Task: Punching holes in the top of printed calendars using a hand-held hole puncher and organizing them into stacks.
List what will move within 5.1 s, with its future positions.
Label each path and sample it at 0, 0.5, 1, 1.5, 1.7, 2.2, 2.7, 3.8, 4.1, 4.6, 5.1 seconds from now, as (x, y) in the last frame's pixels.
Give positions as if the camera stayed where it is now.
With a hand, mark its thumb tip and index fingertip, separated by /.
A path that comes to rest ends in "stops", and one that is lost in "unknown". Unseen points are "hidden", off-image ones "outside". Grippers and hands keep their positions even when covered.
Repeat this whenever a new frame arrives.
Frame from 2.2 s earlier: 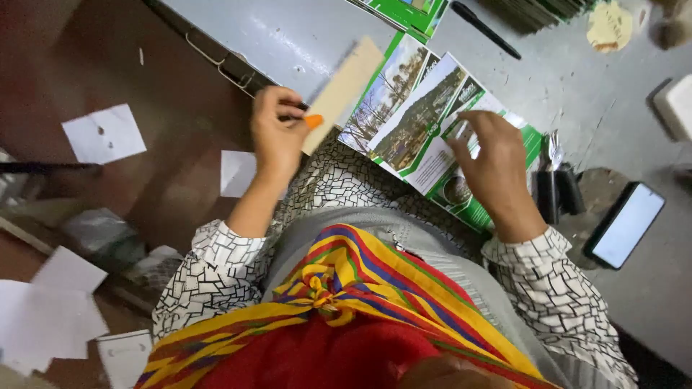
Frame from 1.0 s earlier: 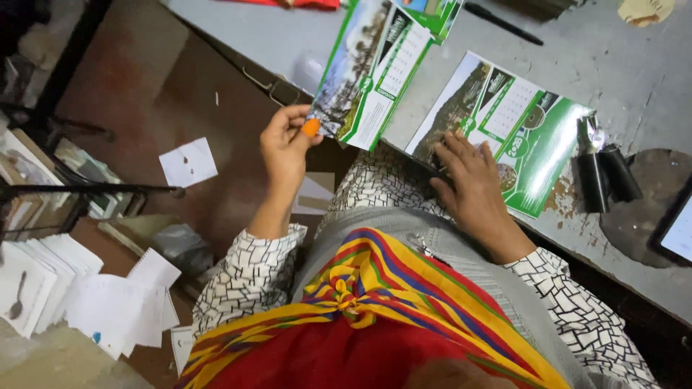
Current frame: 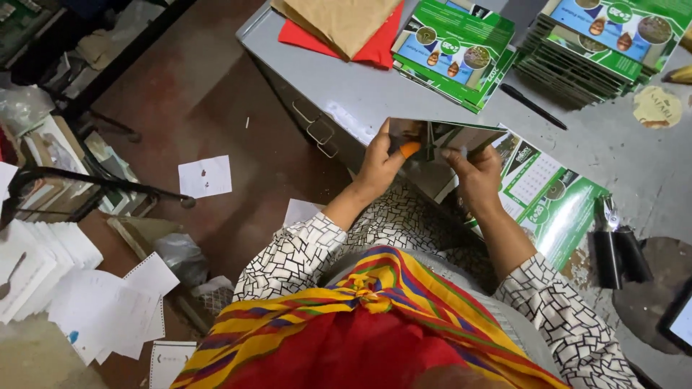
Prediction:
November calendar pages with tree photo: (441, 140) (443, 142) (427, 172) (446, 230) (432, 200) (406, 152) (350, 139) (345, 141) (347, 141) (346, 143) (332, 132)
black-handled hole puncher: (614, 242) (614, 242) (614, 242) (614, 242) (614, 242) (644, 236) (403, 231) (389, 224) (387, 222) (388, 223) (399, 215)
left hand: (416, 144)/(416, 134) (414, 143)/(415, 126) (387, 178)/(385, 161) (418, 234)/(412, 219) (399, 210)/(396, 196) (382, 177)/(379, 168) (342, 176)/(330, 190) (341, 170)/(338, 184) (343, 170)/(342, 176) (343, 170)/(342, 166) (328, 158)/(325, 155)
right hand: (441, 155)/(449, 142) (441, 153)/(449, 139) (444, 195)/(445, 171) (465, 218)/(453, 186) (565, 194)/(575, 171) (613, 256)/(634, 237) (388, 250)/(394, 237) (367, 235)/(379, 227) (366, 234)/(379, 225) (368, 233)/(379, 222) (377, 232)/(387, 212)

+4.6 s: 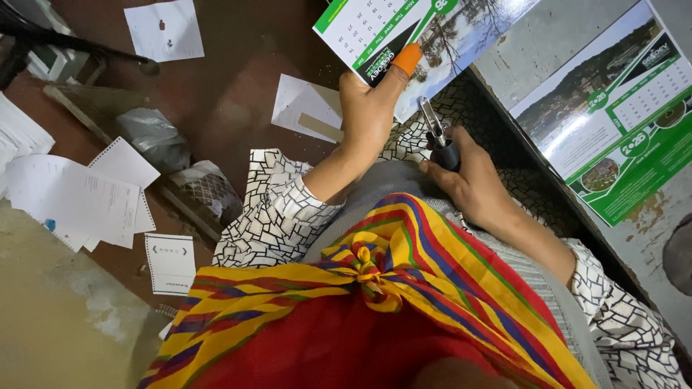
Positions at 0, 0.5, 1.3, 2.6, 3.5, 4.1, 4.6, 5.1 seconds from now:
November calendar pages with tree photo: (435, 11) outside (484, 30) (357, 19) (361, 23) (359, 24) (357, 20) (442, 15)
black-handled hole puncher: (437, 138) (460, 133) (620, 99) (446, 126) (441, 123) (440, 123) (438, 120) (506, 152)
left hand: (412, 62)/(408, 53) (390, 37)/(386, 30) (407, 169)/(445, 96) (404, 98)/(403, 82) (402, 91)/(400, 76) (404, 91)/(402, 78) (406, 79)/(394, 57) (399, 109)/(402, 82)
right hand: (424, 161)/(437, 143) (441, 163)/(454, 131) (552, 151)/(541, 76) (421, 158)/(427, 139) (424, 150)/(430, 134) (423, 151)/(426, 137) (417, 151)/(419, 140) (490, 181)/(497, 159)

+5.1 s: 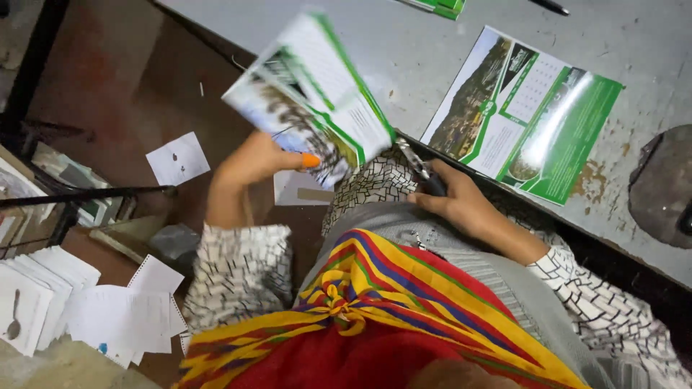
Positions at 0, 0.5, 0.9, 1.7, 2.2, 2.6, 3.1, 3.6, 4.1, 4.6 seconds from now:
November calendar pages with tree photo: (311, 99) (403, 79) (378, 91) stops
May calendar pages with hillside photo: (492, 108) (492, 108) (492, 108) (506, 115) (582, 125) (564, 139) (574, 146) (518, 158) (430, 125) (311, 120)
black-handled hole puncher: (422, 171) (508, 185) (597, 192) (676, 203) (676, 203) (676, 203) (676, 203) (676, 203) (657, 188) (518, 186)
left hand: (317, 167)/(316, 147) (362, 94)/(358, 53) (472, 74)/(488, 26) (505, 91)/(544, 55) (530, 112)/(530, 67) (509, 121)/(508, 109) (501, 153)/(510, 119) (475, 198)/(474, 183) (412, 176)/(408, 139) (303, 178)/(298, 155)
right hand: (411, 198)/(416, 179) (493, 209)/(519, 179) (567, 210)/(597, 178) (596, 191)/(616, 166) (606, 154)/(626, 153) (578, 149)/(609, 151) (593, 152)/(616, 130) (548, 157)/(550, 131) (621, 210)/(687, 193) (495, 200)/(499, 185)

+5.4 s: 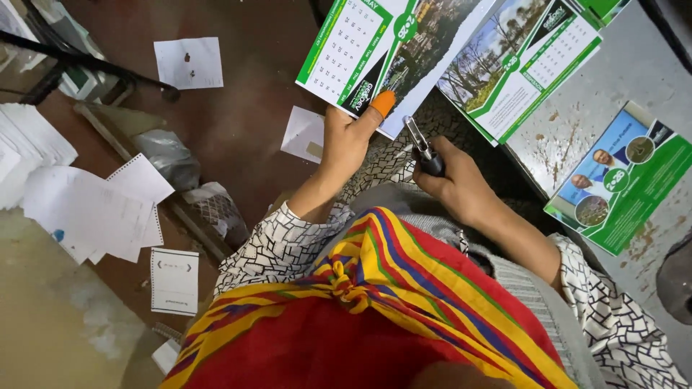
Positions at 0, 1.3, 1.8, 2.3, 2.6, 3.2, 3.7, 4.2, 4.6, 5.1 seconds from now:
May calendar pages with hillside photo: (402, 32) (399, 40) (400, 40) (400, 41) (399, 42) (399, 33) (394, 56) (422, 94) (416, 72) (367, 63)
black-handled hole puncher: (424, 149) (425, 150) (424, 149) (425, 148) (424, 149) (418, 142) (533, 115) (550, 128) (545, 124) (519, 130)
left hand: (384, 103)/(375, 74) (388, 108)/(376, 81) (391, 102)/(378, 71) (389, 106)/(375, 76) (389, 106)/(378, 80) (387, 93)/(374, 60) (357, 104)/(359, 91) (371, 128)/(379, 108) (410, 168)/(411, 156) (397, 133)/(393, 106)
right hand: (415, 179)/(420, 159) (413, 174)/(420, 162) (415, 175)/(422, 163) (415, 171)/(423, 167) (415, 172)/(423, 165) (404, 164)/(412, 158) (488, 137)/(506, 111) (501, 160)/(494, 120) (494, 160)/(487, 113) (465, 146)/(476, 121)

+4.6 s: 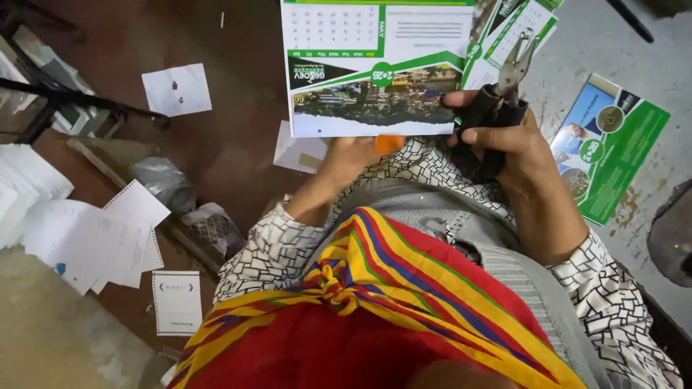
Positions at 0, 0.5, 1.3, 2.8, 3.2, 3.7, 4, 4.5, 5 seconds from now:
May calendar pages with hillside photo: (378, 67) (337, 66) (320, 75) (314, 76) (301, 66) (427, 77) (495, 48) (491, 53) (491, 53)
green and blue calendar cover: (600, 149) (600, 149) (600, 149) (600, 149) (600, 149) (600, 149) (600, 149) (591, 151) (596, 163)
black-handled hole puncher: (502, 99) (481, 110) (402, 143) (400, 139) (393, 136) (500, 185) (573, 204) (633, 248) (663, 247)
left hand: (387, 160)/(389, 149) (373, 128)/(366, 103) (362, 137)/(354, 115) (365, 122)/(356, 100) (347, 117)/(326, 96) (414, 123)/(415, 84) (487, 54)/outside (632, 104)/(655, 88) (599, 143)/(624, 106)
right hand: (459, 139)/(449, 97) (432, 131)/(442, 107) (390, 161)/(395, 152) (385, 165)/(391, 160) (381, 160)/(389, 154) (484, 201)/(497, 169) (550, 214)/(568, 206) (617, 250)/(588, 216) (624, 246)/(642, 221)

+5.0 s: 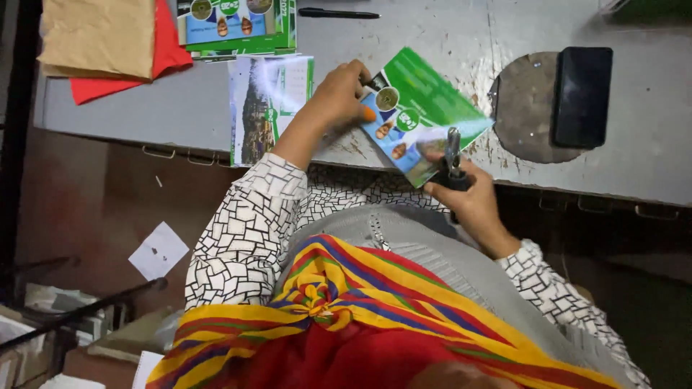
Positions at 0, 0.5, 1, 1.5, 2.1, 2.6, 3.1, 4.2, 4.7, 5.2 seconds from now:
green and blue calendar cover: (419, 117) (407, 100) (419, 114) (409, 109) (305, 156) (200, 164) (196, 162) (200, 171) (197, 175) (178, 189)
black-handled hole puncher: (454, 168) (460, 150) (460, 146) (452, 123) (318, 131) (247, 234) (228, 240) (224, 240) (225, 239) (229, 235)
left hand: (372, 120)/(369, 84) (365, 103)/(355, 86) (369, 115)/(352, 86) (341, 140)/(320, 152) (269, 212)/(248, 231) (190, 235)/(182, 262) (185, 237)/(182, 264) (190, 237)/(189, 258) (188, 237)/(184, 261) (167, 236)/(176, 268)
right hand: (426, 187)/(429, 158) (444, 160)/(445, 130) (445, 161)/(460, 150) (439, 150)/(428, 119) (322, 164)/(308, 154) (252, 260)/(262, 245) (232, 268)/(236, 250) (227, 265)/(235, 253) (228, 264)/(235, 252) (238, 254)/(241, 249)

